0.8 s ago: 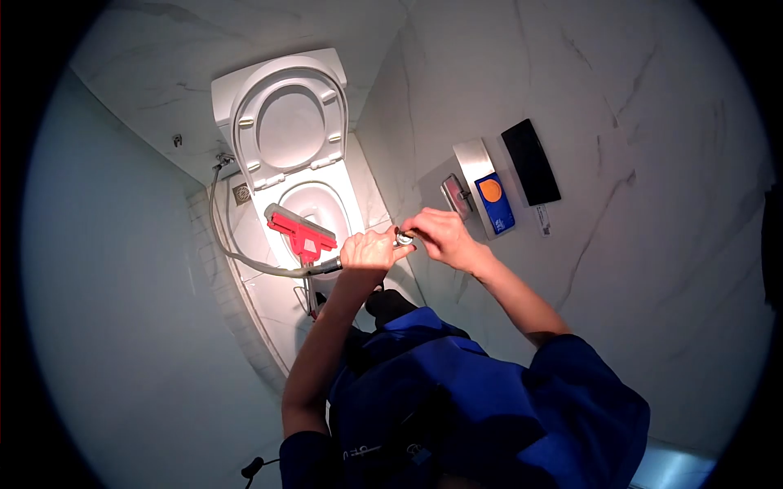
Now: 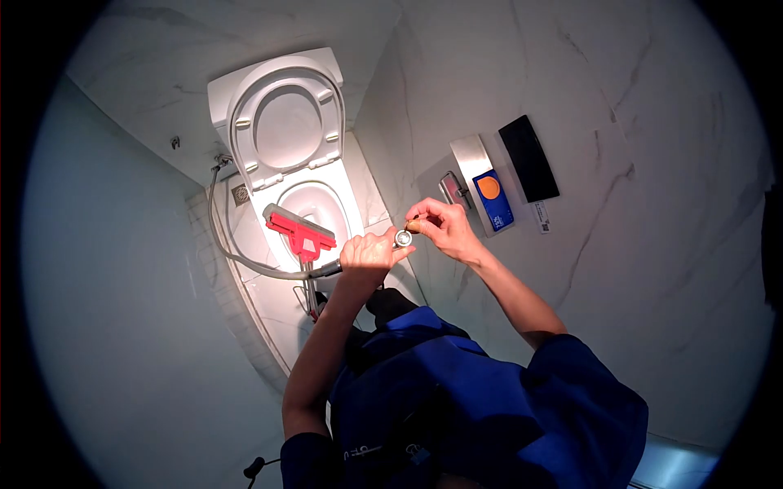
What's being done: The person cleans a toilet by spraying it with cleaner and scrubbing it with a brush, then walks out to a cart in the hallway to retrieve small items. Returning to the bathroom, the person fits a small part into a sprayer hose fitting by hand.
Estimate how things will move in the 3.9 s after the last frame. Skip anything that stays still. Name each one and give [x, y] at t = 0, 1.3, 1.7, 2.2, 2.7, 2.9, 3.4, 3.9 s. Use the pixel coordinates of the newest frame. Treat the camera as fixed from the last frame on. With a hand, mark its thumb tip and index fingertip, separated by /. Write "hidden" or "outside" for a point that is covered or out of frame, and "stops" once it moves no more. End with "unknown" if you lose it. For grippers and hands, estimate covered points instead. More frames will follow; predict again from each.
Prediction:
handheld bidet sprayer with hose: [400, 240] [399, 245] [399, 247] [400, 248] [399, 252] [399, 256] [395, 251] [392, 256]
small brass-colored part: [410, 225] [405, 231] [403, 236] [405, 234] [403, 241] [395, 246] [409, 238] [404, 247]
left hand: [409, 250]/[390, 231] [410, 259]/[390, 241] [410, 261]/[388, 246] [407, 262]/[388, 245] [407, 266]/[386, 252] stops
right hand: [412, 224]/[411, 218] [409, 230]/[407, 225] [409, 233]/[405, 230] [407, 232]/[405, 229] [403, 239]/[401, 236] [400, 245]/[398, 239] [410, 237]/[409, 233] [408, 245]/[405, 244]

